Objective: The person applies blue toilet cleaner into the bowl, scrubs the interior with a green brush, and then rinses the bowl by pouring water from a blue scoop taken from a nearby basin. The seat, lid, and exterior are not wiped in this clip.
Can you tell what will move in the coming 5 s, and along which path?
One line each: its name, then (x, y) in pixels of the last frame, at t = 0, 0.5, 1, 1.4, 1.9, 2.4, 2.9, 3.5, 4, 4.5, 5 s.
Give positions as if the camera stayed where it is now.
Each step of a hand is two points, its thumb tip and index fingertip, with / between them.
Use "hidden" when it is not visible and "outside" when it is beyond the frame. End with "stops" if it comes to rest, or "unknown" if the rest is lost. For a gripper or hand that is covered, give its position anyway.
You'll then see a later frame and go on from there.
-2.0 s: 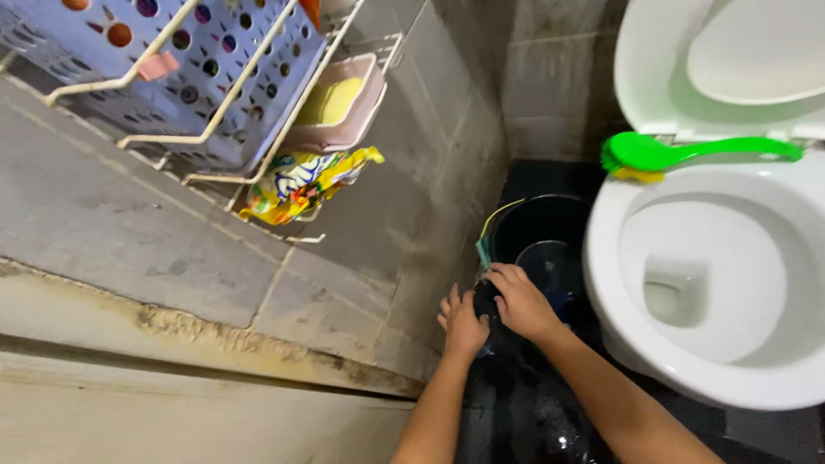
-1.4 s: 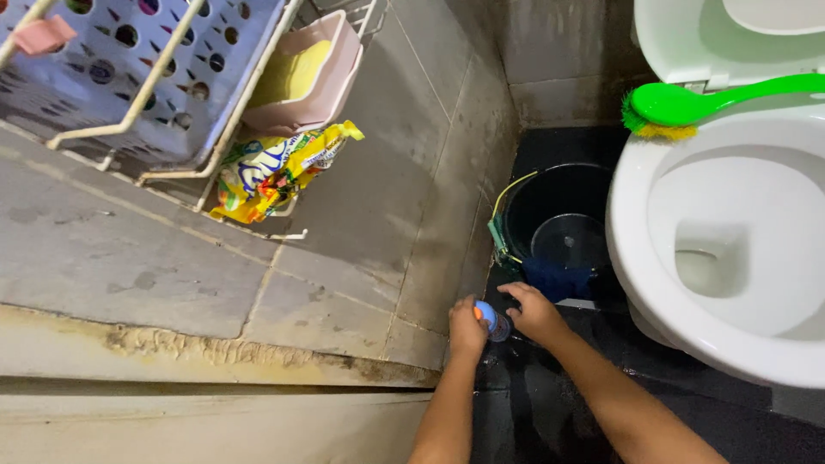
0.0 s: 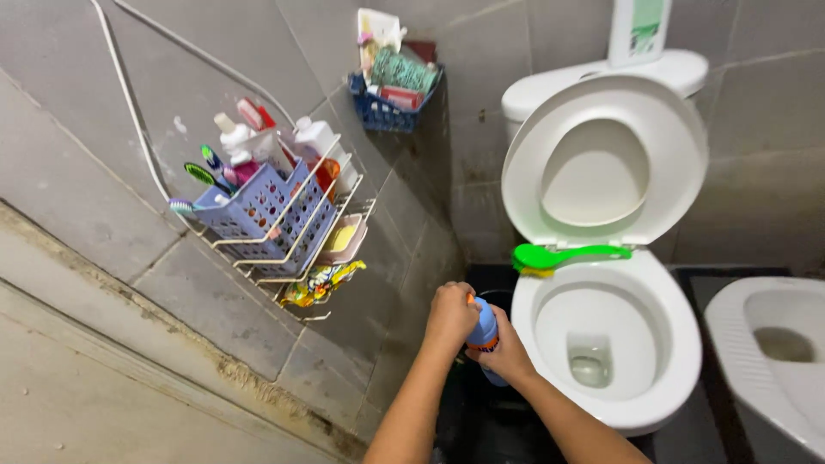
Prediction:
blue toilet cleaner bottle: (486, 340) (582, 307) (643, 288) (657, 293) (658, 301) (665, 302) (639, 318) (604, 345) (595, 337) (593, 334) (592, 328)
orange bottle cap: (472, 299) (563, 247) (597, 231) (620, 236) (615, 243) (610, 249) (570, 288) (541, 317) (536, 318) stops
left hand: (478, 305)/(471, 293) (556, 256)/(550, 236) (604, 232)/(558, 246) (576, 251)/(603, 231) (591, 236)/(565, 255) (582, 263)/(593, 244) (561, 250)/(552, 268) (539, 311)/(534, 324) (534, 315)/(529, 327) stops
right hand: (465, 353)/(480, 306) (537, 310)/(559, 262) (592, 303)/(619, 248) (609, 303)/(634, 249) (610, 313)/(628, 259) (619, 315)/(637, 260) (605, 338)/(617, 282) (585, 349)/(599, 316) (577, 328)/(584, 330) (599, 316)/(603, 328) (588, 349)/(593, 330)

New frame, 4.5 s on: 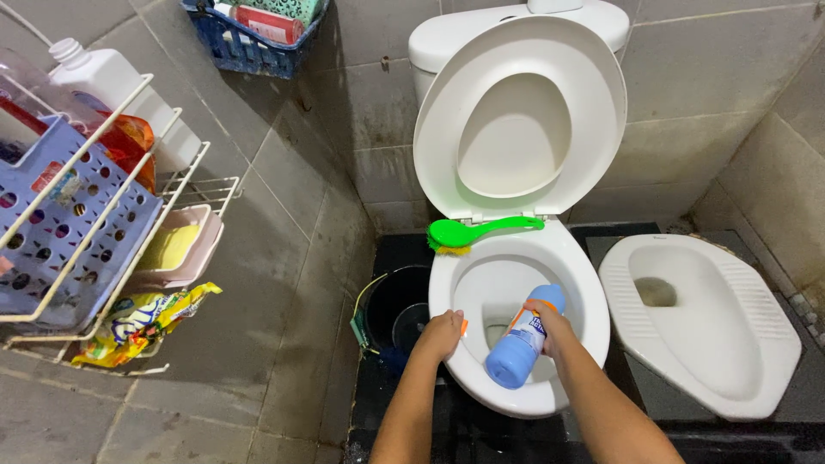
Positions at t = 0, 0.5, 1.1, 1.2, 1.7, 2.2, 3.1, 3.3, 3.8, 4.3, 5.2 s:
blue toilet cleaner bottle: (526, 335) (527, 332) (605, 301) (613, 291) (620, 312) (559, 319) (514, 328) (507, 328) (491, 332) (489, 336) (494, 325)
orange bottle cap: (463, 327) (464, 329) (465, 330) (464, 330) (464, 329) (468, 286) (449, 278) (448, 277) (425, 275) (422, 293) (431, 285)
left hand: (458, 309)/(455, 318) (459, 311)/(455, 322) (459, 313)/(456, 327) (458, 313)/(455, 323) (459, 310)/(457, 321) (462, 274)/(467, 288) (451, 262)/(439, 285) (450, 270)/(431, 284) (423, 283)/(429, 257) (426, 271)/(438, 265) (436, 270)/(424, 289)
right hand: (525, 303)/(527, 314) (517, 344)/(519, 319) (586, 337)/(574, 318) (576, 314)/(573, 300) (593, 328)/(585, 281) (545, 333)/(542, 272) (500, 344)/(490, 282) (492, 345)/(482, 282) (475, 345)/(465, 281) (472, 352)/(463, 286) (482, 342)/(472, 278)

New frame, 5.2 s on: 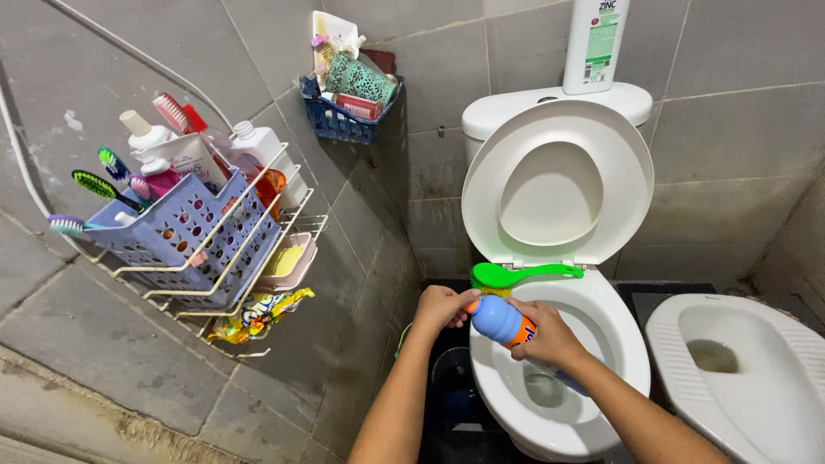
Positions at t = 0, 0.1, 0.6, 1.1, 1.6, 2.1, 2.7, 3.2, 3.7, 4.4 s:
blue toilet cleaner bottle: (527, 340) (527, 340) (524, 345) (512, 347) (458, 366) (429, 390) (434, 396) (434, 401) (441, 400) (441, 400)
orange bottle cap: (472, 305) (471, 306) (469, 308) (458, 295) (428, 319) (418, 366) (423, 385) (424, 392) (427, 395) (431, 400)
left hand: (476, 292)/(465, 309) (476, 302)/(472, 302) (470, 288)/(467, 288) (466, 298)/(461, 296) (445, 328)/(431, 316) (429, 377)/(422, 360) (428, 392)/(427, 379) (424, 400)/(426, 391) (438, 372)/(434, 360) (508, 333)/(481, 306)
right hand: (516, 358)/(509, 301) (515, 357)/(508, 301) (513, 362)/(505, 303) (498, 361)/(490, 303) (448, 383)/(447, 329) (445, 381)/(442, 356) (446, 391)/(442, 382) (447, 388)/(442, 379) (455, 377)/(448, 365) (517, 328)/(510, 313)

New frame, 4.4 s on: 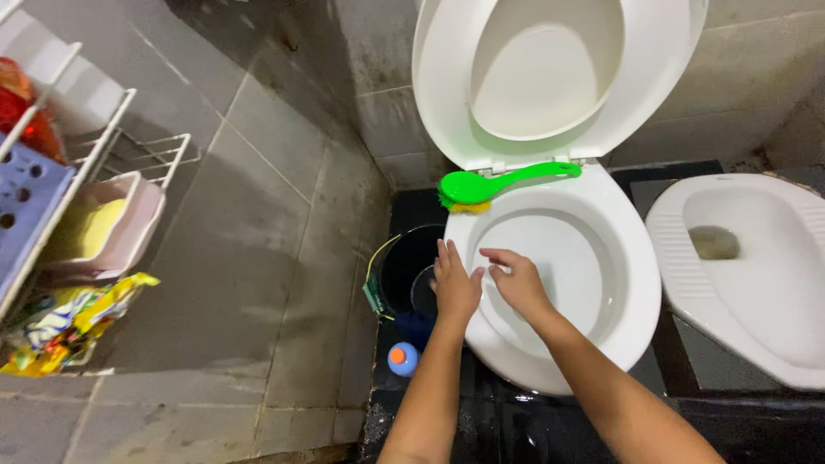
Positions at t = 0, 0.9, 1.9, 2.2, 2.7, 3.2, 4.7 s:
green scrub brush with yellow bristles: (496, 184) (496, 188) (541, 282) (518, 320) (493, 299) (503, 315) (507, 333)
left hand: (482, 272)/(448, 242) (467, 265)/(448, 243) (465, 266)/(448, 245) (464, 264)/(447, 243) (462, 268)/(446, 246) stops
right hand: (492, 268)/(483, 251) (530, 200)/(509, 169) (578, 285)/(572, 281) (541, 324)/(541, 324) (504, 328)/(504, 330) (530, 320)/(527, 320) (541, 335)/(534, 334)

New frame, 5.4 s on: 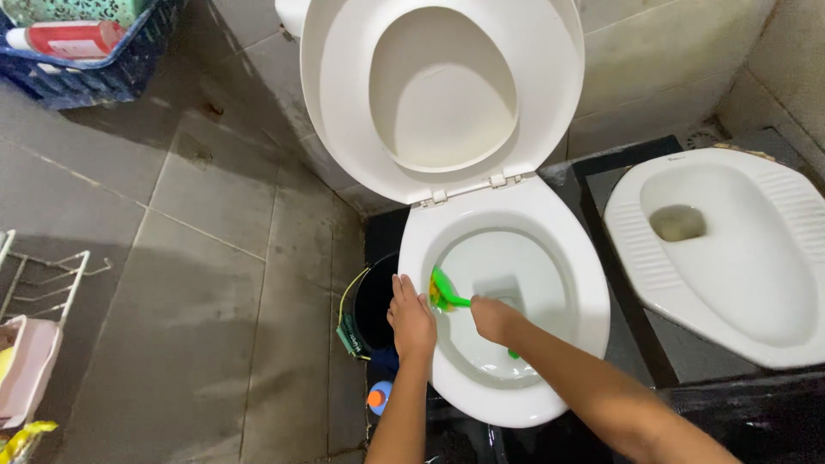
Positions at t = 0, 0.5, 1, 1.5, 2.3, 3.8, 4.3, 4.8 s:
green scrub brush with yellow bristles: (462, 303) (459, 312) (471, 262) (518, 246) (467, 330) (463, 264) (484, 328) (539, 306)
right hand: (484, 317)/(480, 314) (478, 322)/(478, 323) (467, 277)/(472, 280) (515, 255)/(511, 252) (484, 311)/(485, 316) (471, 281)/(468, 286) (506, 320)/(513, 321) (554, 302)/(543, 295)

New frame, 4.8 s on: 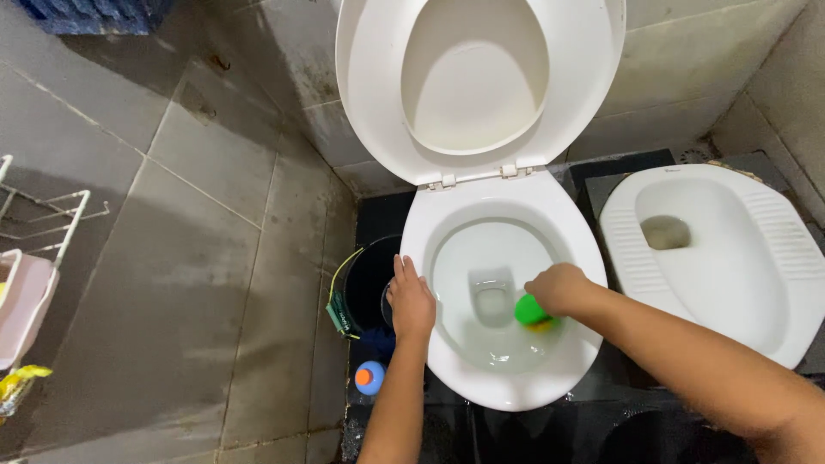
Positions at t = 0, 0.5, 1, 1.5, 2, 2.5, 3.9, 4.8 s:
green scrub brush with yellow bristles: (538, 307) (528, 331) (478, 321) (538, 333) (541, 227) (523, 239) (525, 246) (550, 304)
right hand: (553, 305)/(542, 296) (544, 316)/(540, 314) (501, 307)/(506, 311) (544, 313)/(548, 311) (518, 251)/(519, 252) (534, 249)/(537, 250) (537, 251)/(539, 253) (553, 287)/(551, 279)

